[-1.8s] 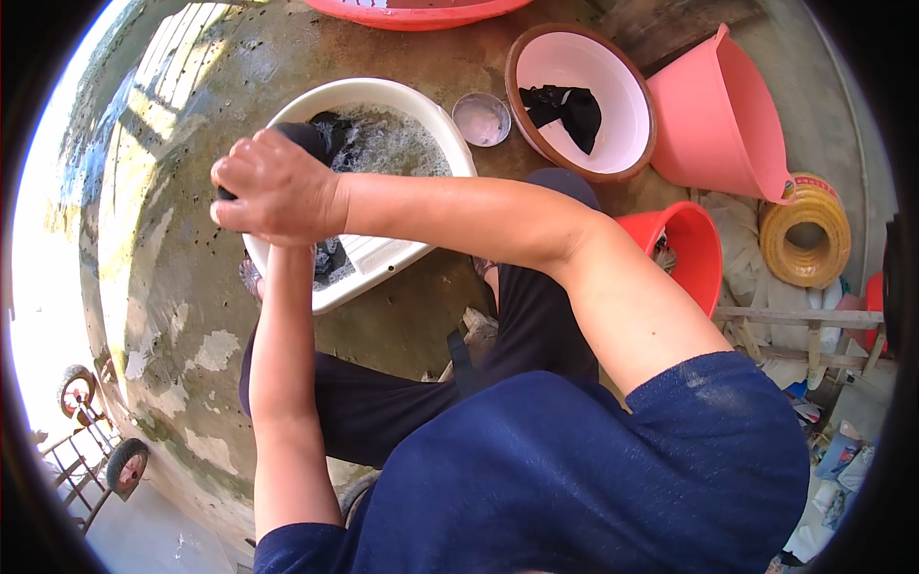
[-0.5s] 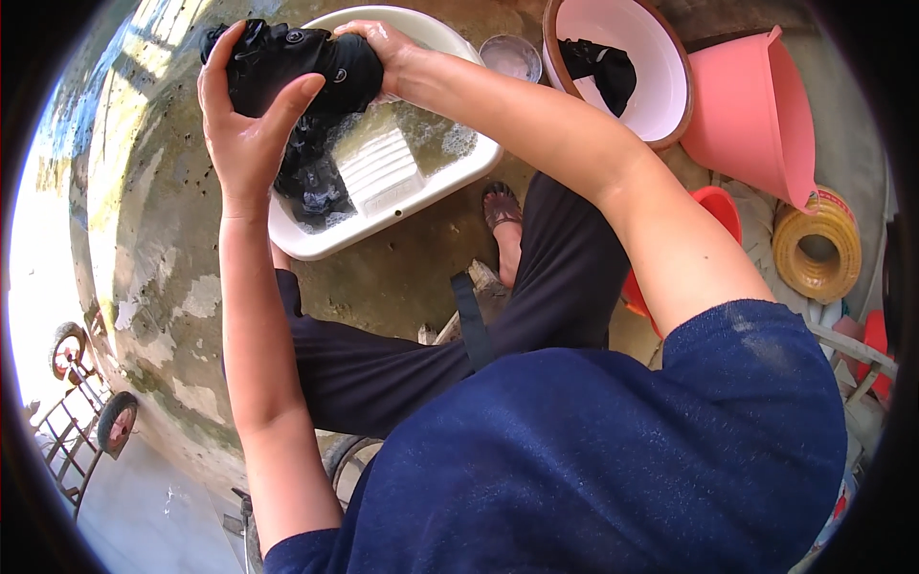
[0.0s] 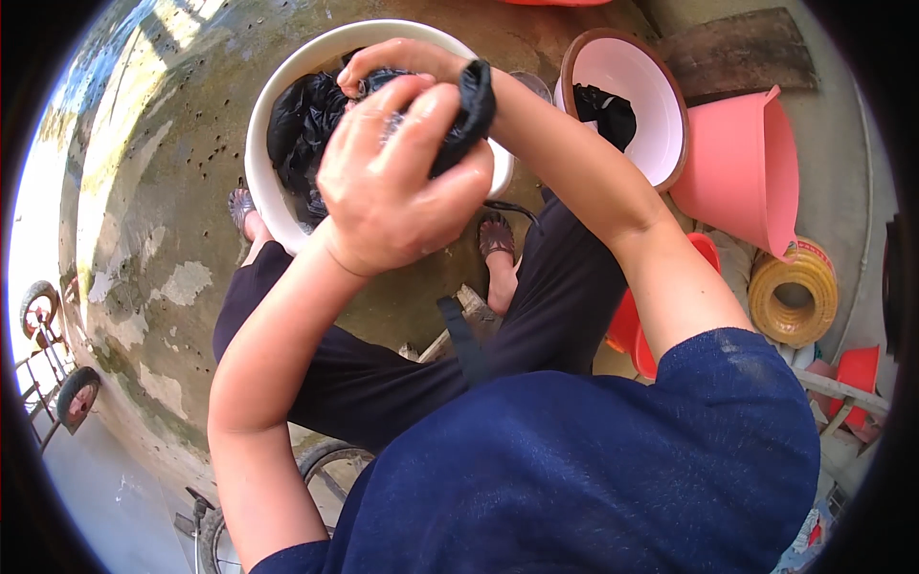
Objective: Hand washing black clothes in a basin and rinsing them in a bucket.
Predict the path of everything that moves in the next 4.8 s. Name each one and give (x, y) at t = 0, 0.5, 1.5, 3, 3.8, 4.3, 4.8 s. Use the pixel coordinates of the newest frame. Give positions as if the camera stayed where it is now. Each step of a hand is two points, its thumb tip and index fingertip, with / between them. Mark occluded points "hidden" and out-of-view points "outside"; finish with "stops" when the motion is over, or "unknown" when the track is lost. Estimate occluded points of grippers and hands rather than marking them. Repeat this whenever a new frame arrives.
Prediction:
small black garment: (431, 108) (443, 175) (618, 90) (607, 110) stops
black trousers: (302, 132) (302, 132) (302, 132) (321, 61) (341, 54) (343, 97) (317, 117)
left hand: (463, 153)/(473, 145) (488, 235)/(480, 222) (385, 178)/(381, 153) (205, 23)/(208, 5) (395, 125)/(392, 116) (279, 62)/(304, 57) (322, 52)/(282, 14)
right hand: (347, 71)/(340, 88) (357, 167)/(369, 167) (612, 30)/(614, 31) outside unknown

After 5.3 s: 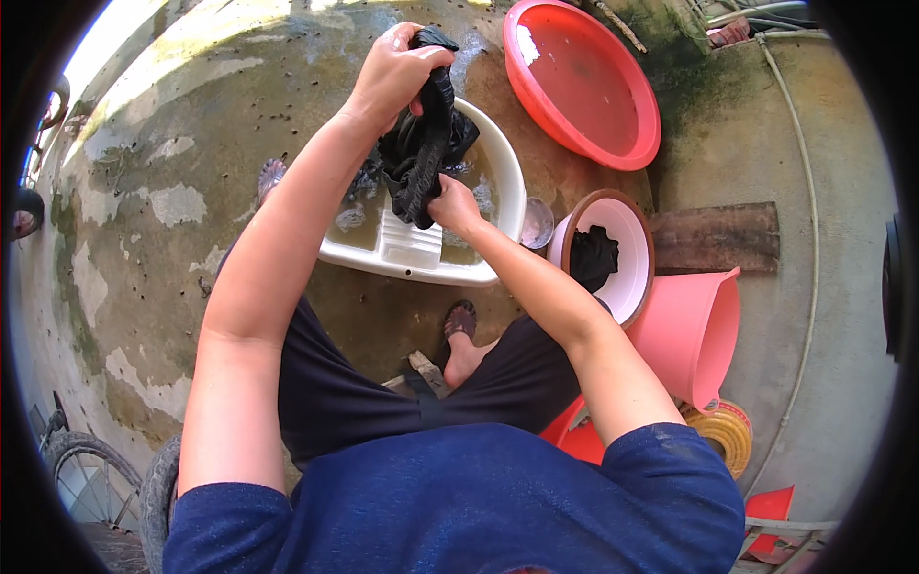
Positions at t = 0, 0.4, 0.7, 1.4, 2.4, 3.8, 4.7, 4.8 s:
black trousers: (424, 141) (450, 97) (542, 10) (496, 145) outside (417, 212) (412, 218) (405, 231)
left hand: (450, 52)/(445, 46) (355, 34)/(357, 27) unknown
right hand: (428, 202)/(430, 182) (599, 76)/(593, 72) (757, 3)/outside (553, 57)/(548, 50) unknown

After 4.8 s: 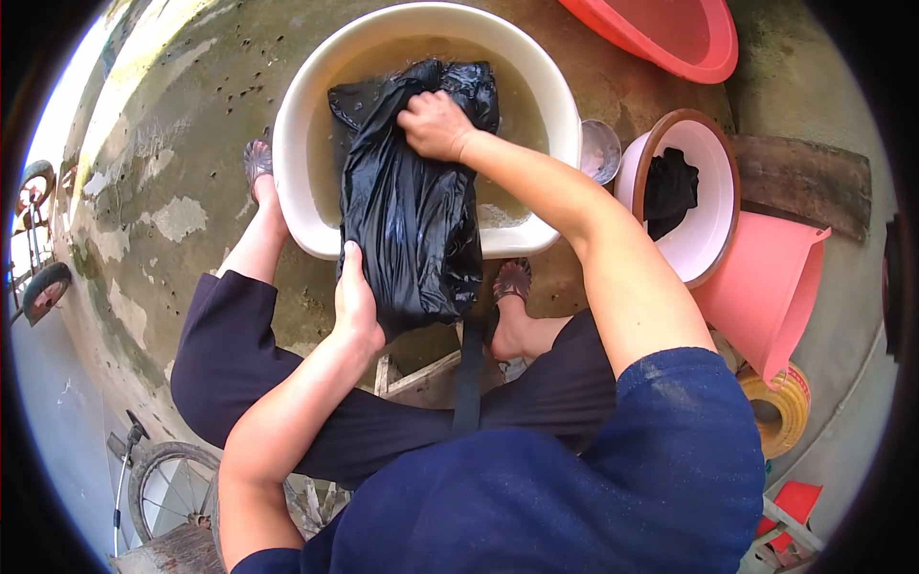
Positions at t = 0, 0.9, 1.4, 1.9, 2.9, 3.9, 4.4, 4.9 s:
black trousers: (411, 201) (415, 196) (414, 190) (400, 192) (391, 190) (393, 203) (408, 195) (433, 181)
left hand: (353, 240)/(387, 242) (327, 196)/(374, 201) (394, 195)/(414, 195) (384, 204)/(393, 191) (360, 197)/(389, 199) (348, 199)/(386, 199) (374, 196)/(392, 196) (407, 184)/(408, 178)
right hand: (409, 139)/(411, 132) (484, 129)/(478, 122) (414, 127)/(424, 121) (380, 157)/(390, 148) (387, 219)/(397, 211) (409, 246)/(411, 222) (412, 177)/(424, 161) (428, 123)/(429, 109)

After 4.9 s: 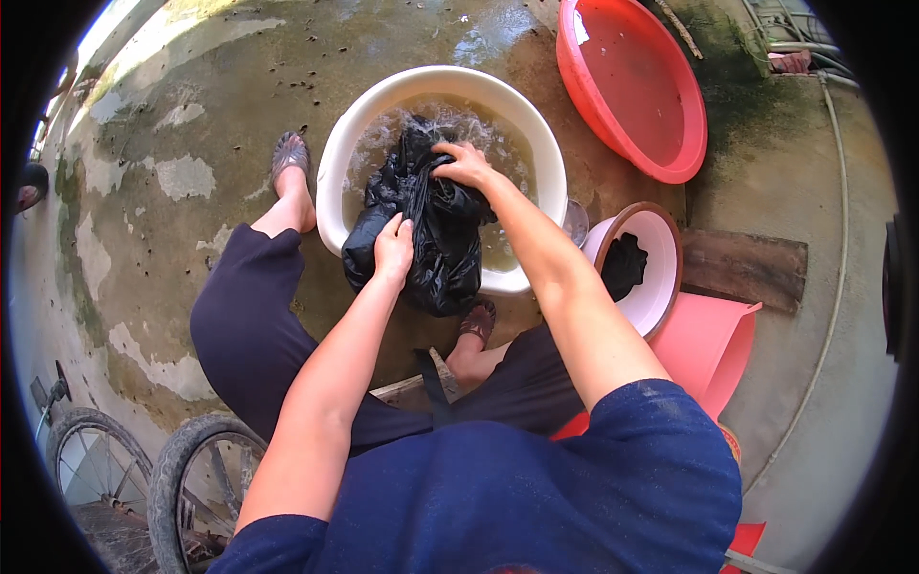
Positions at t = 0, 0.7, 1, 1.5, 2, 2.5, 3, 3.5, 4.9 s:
black trousers: (427, 222) (413, 223) (392, 224) (391, 218) (417, 214) (545, 185) (474, 171) (429, 194) (425, 171)
left hand: (407, 220)/(406, 216) (386, 229)/(385, 228) (385, 231)/(390, 229) (388, 234)/(391, 228) (390, 212)/(392, 207) (395, 105)/(481, 112) (437, 81)/(518, 138) (429, 235)/(421, 248) (446, 75)/(432, 101)
right hand: (435, 172)/(436, 161) (435, 191)/(436, 187) (401, 252)/(416, 243) (410, 293)/(419, 275) (468, 120)/(472, 125) (685, 199)/(656, 170) (515, 246)/(514, 233) (536, 222)/(535, 217) (451, 163)/(441, 132)

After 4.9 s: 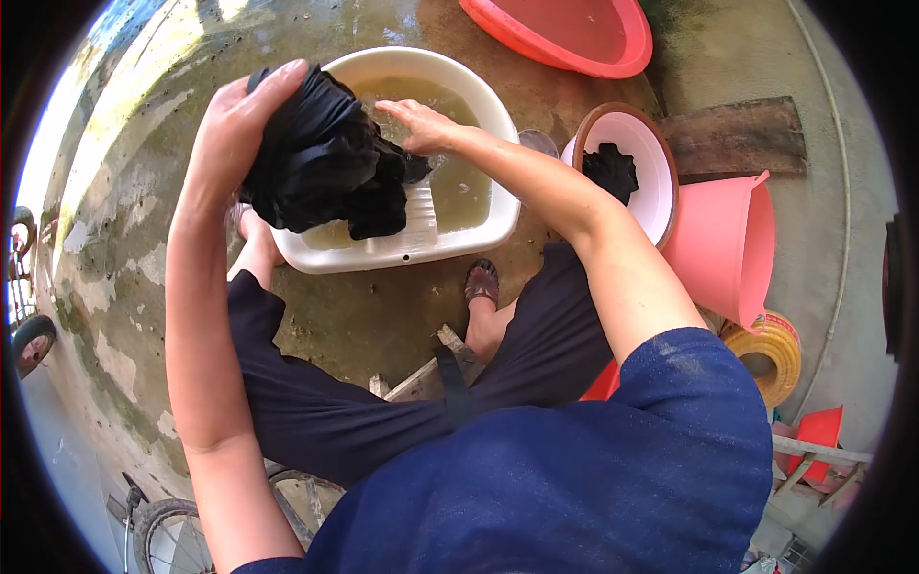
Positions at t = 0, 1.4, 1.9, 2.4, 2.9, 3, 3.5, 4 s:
black trousers: (327, 155) (394, 189) (377, 210) (368, 223) (356, 214) (355, 209) (346, 212) (352, 206)
left hand: (301, 65)/(312, 91) (412, 244)/(408, 261) (365, 240)/(378, 247) (443, 314)/(408, 311) (352, 240)/(359, 228) (359, 235)/(357, 230) (359, 240)/(363, 232) (374, 243)/(379, 238)
right hand: (398, 137)/(377, 113) (509, 153)/(502, 158) (434, 164)/(436, 180) (376, 170)/(386, 140) (374, 241)/(390, 239) (367, 211)/(382, 209) (374, 234)/(387, 231) (370, 270)/(390, 265)

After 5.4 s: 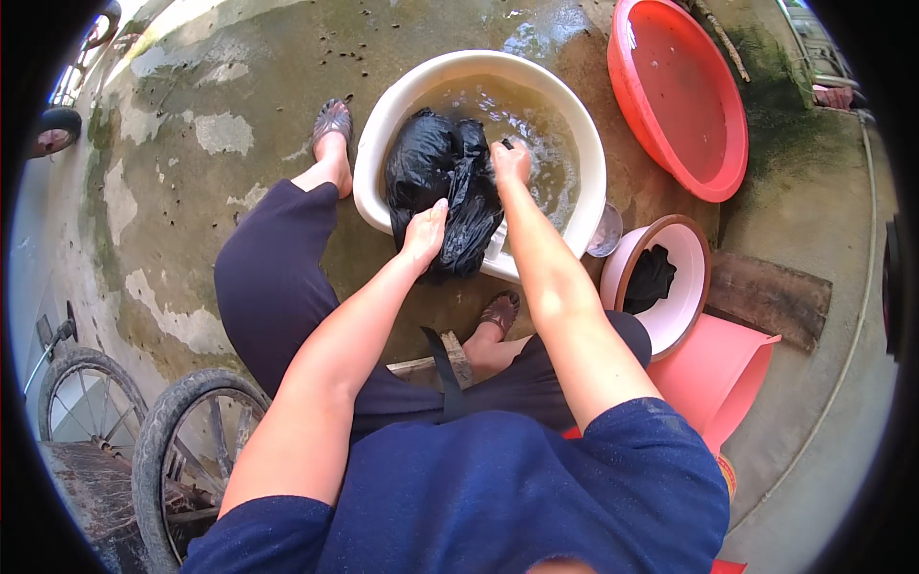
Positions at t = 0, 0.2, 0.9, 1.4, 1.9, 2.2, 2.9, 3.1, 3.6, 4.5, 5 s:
black trousers: (445, 184) (436, 187) (422, 182) (417, 172) (425, 171) (422, 167) (417, 172) (434, 170) (430, 166) stops
left hand: (444, 201)/(449, 214) (416, 198)/(427, 214) (426, 205)/(438, 220) (472, 180)/(448, 134) (464, 210)/(440, 162) (461, 209)/(448, 177) (460, 209)/(441, 170) (476, 222)/(445, 174) (470, 205)/(448, 165) (471, 200)/(441, 159) (463, 198)/(444, 155)
right hand: (494, 146)/(502, 149) (458, 191)/(467, 183) (436, 237)/(448, 228) (534, 108)/(546, 103) (499, 145)/(510, 139) (457, 150)/(466, 147) (458, 143)/(466, 141) (484, 125)/(495, 128) (478, 135)/(484, 134) (484, 166)/(485, 147) (510, 127)/(521, 123)

